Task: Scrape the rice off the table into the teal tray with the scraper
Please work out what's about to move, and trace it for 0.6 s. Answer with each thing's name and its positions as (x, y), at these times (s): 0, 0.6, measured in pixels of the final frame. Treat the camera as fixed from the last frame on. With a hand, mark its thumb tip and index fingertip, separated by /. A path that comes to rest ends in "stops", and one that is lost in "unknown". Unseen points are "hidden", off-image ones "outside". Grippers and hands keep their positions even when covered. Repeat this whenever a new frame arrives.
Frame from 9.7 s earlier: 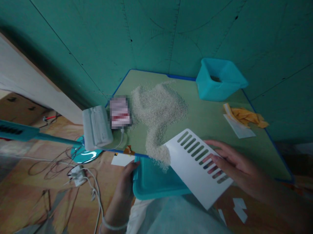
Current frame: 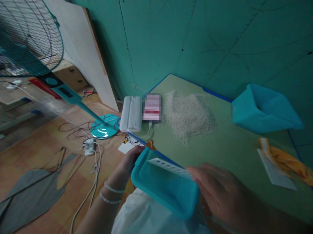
white slotted scraper: (169, 168) (212, 121)
left hand: (144, 149)/(147, 149) (149, 152)/(152, 153)
right hand: (203, 179)/(186, 171) (231, 116)/(224, 110)

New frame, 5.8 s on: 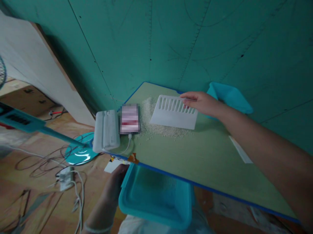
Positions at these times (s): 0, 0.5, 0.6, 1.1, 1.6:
white slotted scraper: (175, 112) (170, 120) (170, 122) (170, 134) (187, 127)
pile of white rice: (161, 127) (163, 135) (163, 138) (162, 110) (161, 115)
left hand: (132, 166)/(130, 172) (134, 167)/(130, 172) (134, 166)/(131, 170) (135, 164)/(138, 160) (135, 164)/(132, 167)
right hand: (182, 103)/(177, 100) (176, 109)/(170, 107) (176, 111)/(170, 109) (176, 123)/(171, 122) (196, 117)/(191, 115)

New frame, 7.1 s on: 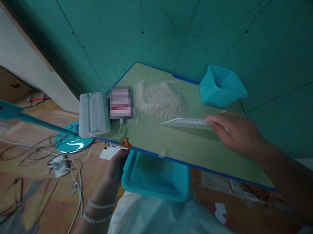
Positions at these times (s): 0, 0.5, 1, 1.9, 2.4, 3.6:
white slotted scraper: (188, 123) (176, 142) (194, 122) (173, 161) (172, 165) (176, 138)
shallow teal tray: hidden (164, 177) (163, 177) (167, 181) (167, 183) (163, 177)
right hand: (211, 125)/(202, 124) (204, 152)/(192, 149) (208, 125)/(201, 121) (202, 171)/(189, 172) (205, 173)/(191, 173) (183, 132)/(183, 131)

